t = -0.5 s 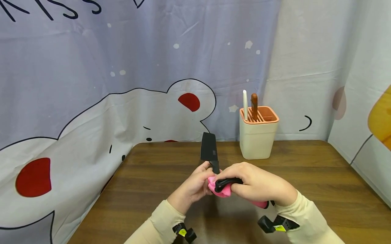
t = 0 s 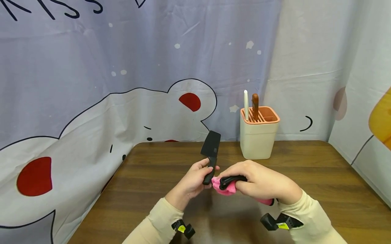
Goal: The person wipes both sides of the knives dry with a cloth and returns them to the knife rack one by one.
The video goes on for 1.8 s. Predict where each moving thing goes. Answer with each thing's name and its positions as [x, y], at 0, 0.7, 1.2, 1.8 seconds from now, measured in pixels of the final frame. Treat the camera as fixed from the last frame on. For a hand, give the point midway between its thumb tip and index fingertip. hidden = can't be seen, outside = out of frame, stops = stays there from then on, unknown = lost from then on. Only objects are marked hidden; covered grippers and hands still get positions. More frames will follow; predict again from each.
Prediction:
black kitchen knife: [211, 155] [209, 148] [211, 151] [213, 144]
pink cloth with black trim: [232, 185] [247, 178] [280, 172] [286, 184]
left hand: [214, 163] [206, 159] [201, 155] [199, 143]
right hand: [227, 182] [240, 172] [272, 167] [276, 180]

